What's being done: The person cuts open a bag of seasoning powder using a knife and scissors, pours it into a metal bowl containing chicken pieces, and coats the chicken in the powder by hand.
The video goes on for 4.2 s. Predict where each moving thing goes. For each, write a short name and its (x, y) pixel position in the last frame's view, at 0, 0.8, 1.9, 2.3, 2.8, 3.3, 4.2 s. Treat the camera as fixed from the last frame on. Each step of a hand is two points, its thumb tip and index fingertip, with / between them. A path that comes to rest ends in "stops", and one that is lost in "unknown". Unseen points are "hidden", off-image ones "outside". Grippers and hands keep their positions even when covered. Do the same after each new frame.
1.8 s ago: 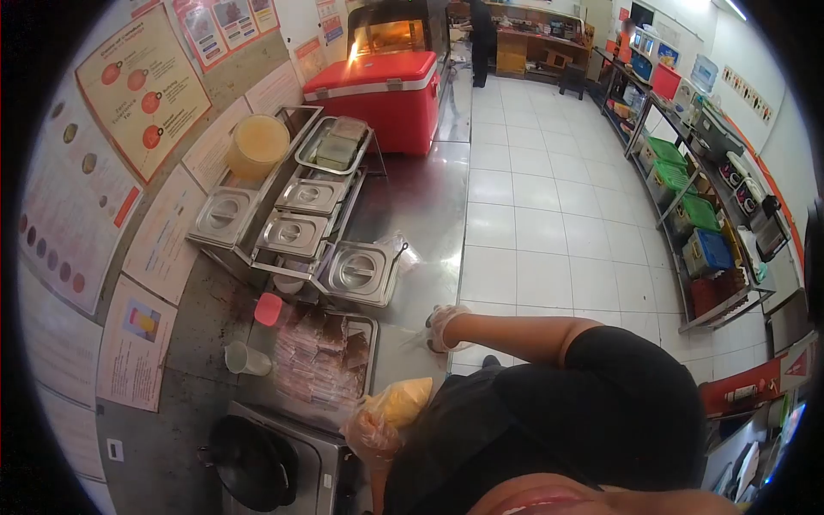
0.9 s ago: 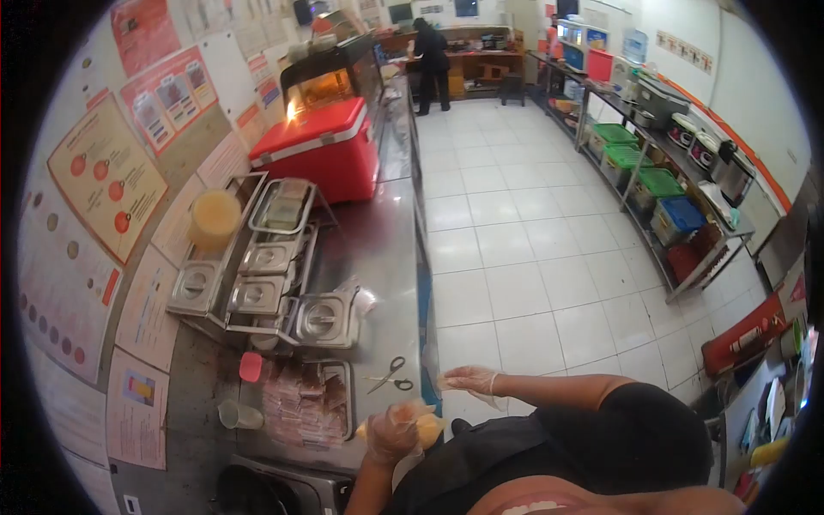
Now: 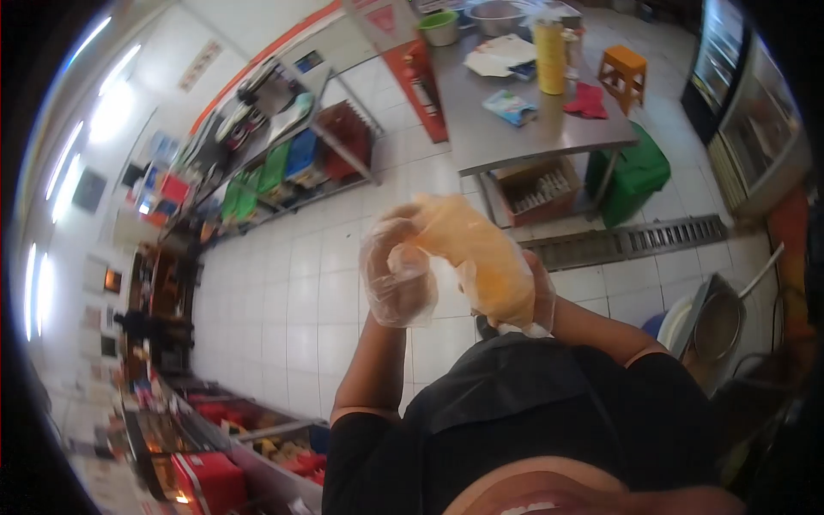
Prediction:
clear plastic bag of orange seasoning powder: (479, 257) (742, 165) hidden (748, 65) (666, 0) outside outside
left hand: (420, 253)/(406, 226) (601, 55)/(611, 49) (660, 2)/outside outside outside outside outside
right hand: (528, 245)/(470, 252) (755, 183)/(735, 155) unknown

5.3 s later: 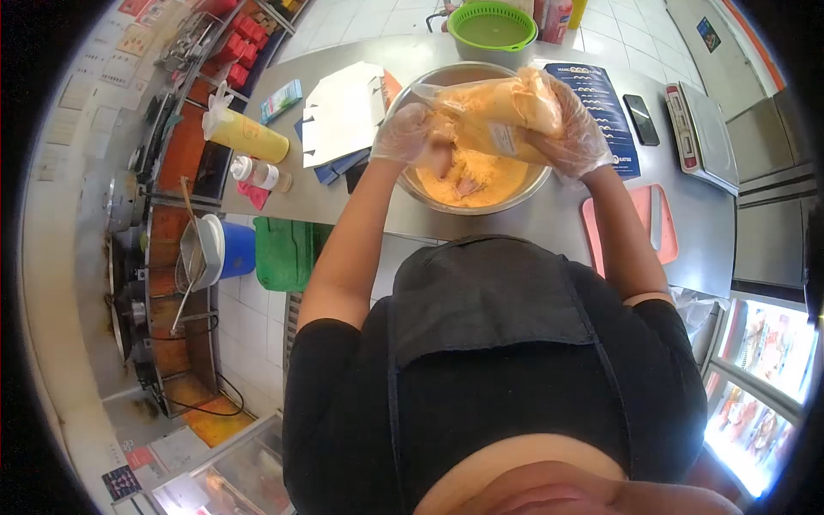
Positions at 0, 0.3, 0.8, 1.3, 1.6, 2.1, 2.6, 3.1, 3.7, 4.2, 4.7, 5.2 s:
clear plastic bag of orange seasoning powder: (496, 113) (468, 95) (465, 91) (477, 85) (472, 84) (437, 95) (431, 97) (473, 95) (519, 104) (543, 97) (501, 103) (374, 146)
left hand: (430, 120)/(427, 118) (416, 108)/(412, 103) (413, 113)/(408, 107) (430, 109)/(426, 103) (430, 111)/(427, 108) (399, 113)/(391, 114) (391, 119)/(383, 120) (420, 116)/(419, 117) (436, 95)/(431, 96) (506, 20)/(500, 11) (455, 44)/(439, 33) (294, 169)/(288, 133)
right hand: (522, 126)/(532, 78) (494, 101)/(500, 57) (492, 89)/(492, 50) (506, 90)/(504, 55) (495, 87)/(489, 54) (452, 84)/(440, 51) (446, 83)/(437, 48) (501, 82)/(491, 48) (565, 109)/(584, 87) (579, 126)/(538, 108) (540, 115)/(493, 109) (413, 139)/(380, 145)

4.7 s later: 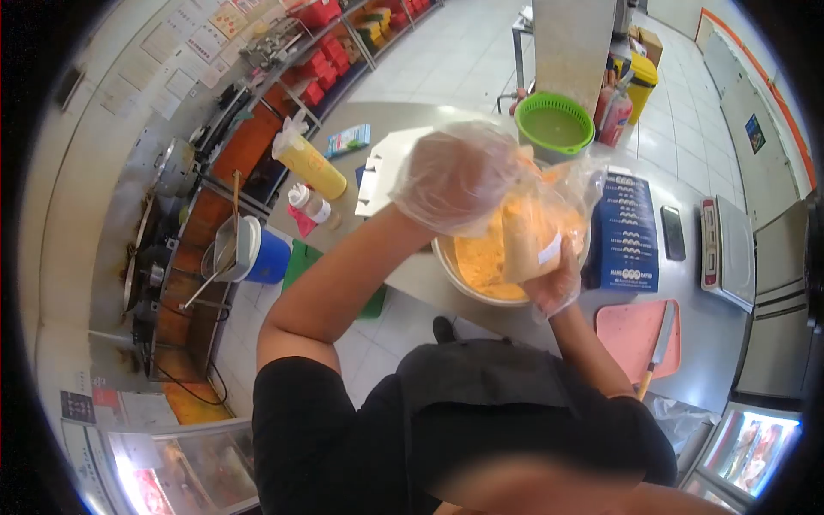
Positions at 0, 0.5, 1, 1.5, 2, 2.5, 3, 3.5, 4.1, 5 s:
clear plastic bag of orange seasoning powder: (541, 225) (426, 231) (314, 301) (337, 313) (387, 293) (359, 263) hidden hidden hidden hidden
left hand: (514, 174)/(503, 160) (357, 247)/(358, 209) (303, 322)/(297, 308) (340, 312)/(344, 318) (381, 303)/(383, 302) (373, 271)/(372, 270) (351, 279)/(363, 286) (462, 185)/(480, 191) (496, 202)/(509, 210) (490, 202)/(502, 214)
right hand: (574, 236)/(536, 219) (460, 236)/(431, 229) (333, 297)/(349, 287) (387, 308)/(404, 304) (431, 337)/(447, 333) (441, 345)/(461, 336) (503, 298)/(513, 279) (532, 205)/(536, 202) (523, 223)/(525, 215) (533, 226)/(539, 224)

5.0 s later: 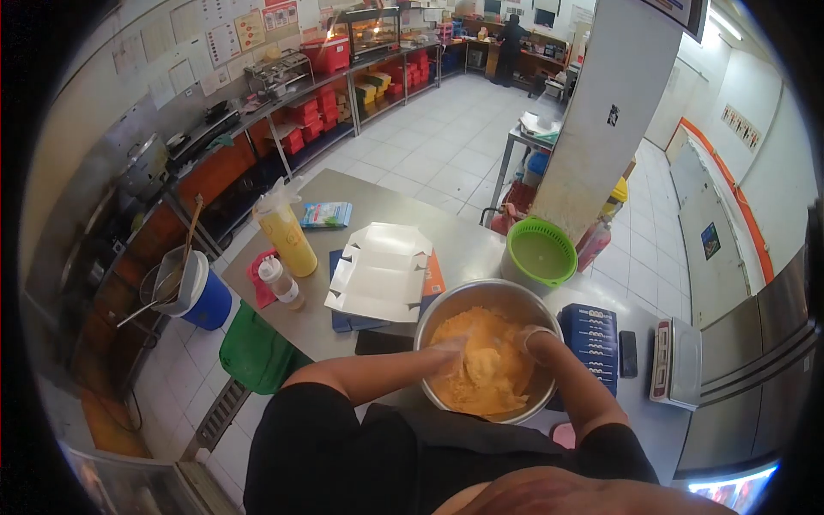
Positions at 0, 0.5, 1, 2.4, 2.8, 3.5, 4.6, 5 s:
left hand: (477, 331)/(483, 342) (486, 329)/(492, 336) (473, 342)/(480, 350) (476, 318)/(477, 320) (472, 320)/(478, 328) (471, 336)/(484, 350) (510, 332)/(509, 330) (508, 334)/(510, 326)
right hand: (508, 353)/(511, 349) (498, 359)/(494, 336) (493, 357)/(481, 365) (500, 309)/(502, 313) (510, 324)/(507, 326) (493, 363)/(492, 357) (534, 338)/(530, 331) (520, 342)/(518, 336)

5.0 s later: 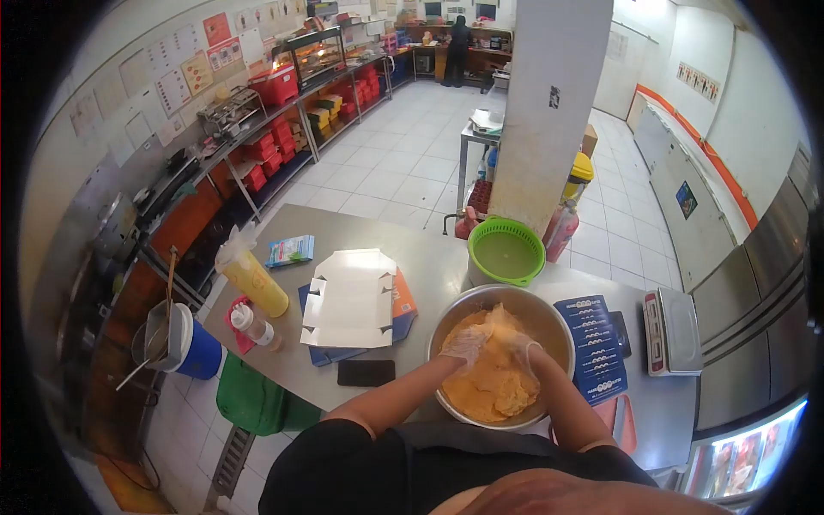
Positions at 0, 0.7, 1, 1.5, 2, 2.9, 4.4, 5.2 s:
powder-coated chicken piece: hidden hidden hidden hidden hidden (523, 341) (509, 247) hidden
powder-coated chicken piece: hidden hidden (487, 347) (477, 335) (492, 332) (487, 340) (489, 268) (509, 254)
left hand: (486, 341)/(487, 331) (497, 340)/(497, 334) (487, 341)/(481, 338) (478, 335)/(472, 327) (485, 341)/(479, 329) (492, 344)/(488, 337) (490, 271)/(493, 260) (510, 292)/(511, 299)
right hand: (499, 346)/(497, 341) (505, 352)/(507, 341) (513, 350)/(517, 342) (518, 395)/(515, 387) (508, 350)/(514, 330) stops

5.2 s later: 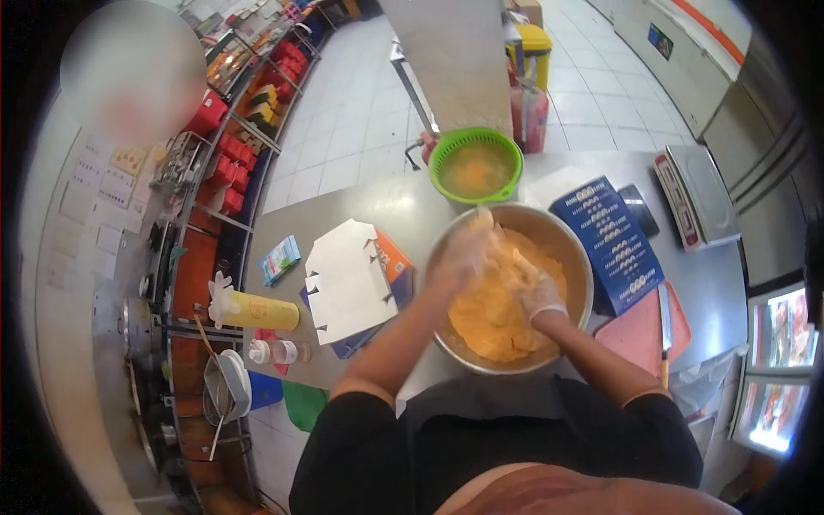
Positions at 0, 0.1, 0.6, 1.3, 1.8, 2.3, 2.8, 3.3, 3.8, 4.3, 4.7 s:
powder-coated chicken piece: hidden hidden hidden hidden hidden (516, 256) (511, 256) (491, 216) (482, 174) (490, 173) (490, 173)
powder-coated chicken piece: hidden hidden hidden hidden hidden hidden hidden (480, 279) (482, 283) (459, 207) (456, 161)
left hand: (487, 219)/(494, 224) (488, 255)/(501, 251) (472, 267)/(486, 252) (492, 264)/(486, 258) (480, 267)/(483, 257) (499, 265)/(491, 263) (497, 269)/(492, 265) (475, 286)/(476, 275) (484, 284)/(481, 278) (456, 213)/(456, 203) (457, 166)/(454, 149)
right hand: (510, 287)/(514, 261) (496, 280)/(499, 260) (476, 252)/(482, 236) (496, 298)/(499, 287) (526, 274)/(533, 272) (518, 259)/(525, 255) (514, 262)/(517, 255) (493, 209)/(485, 203) (479, 162)/(477, 158) (497, 255)/(496, 228) (506, 297)/(504, 275)

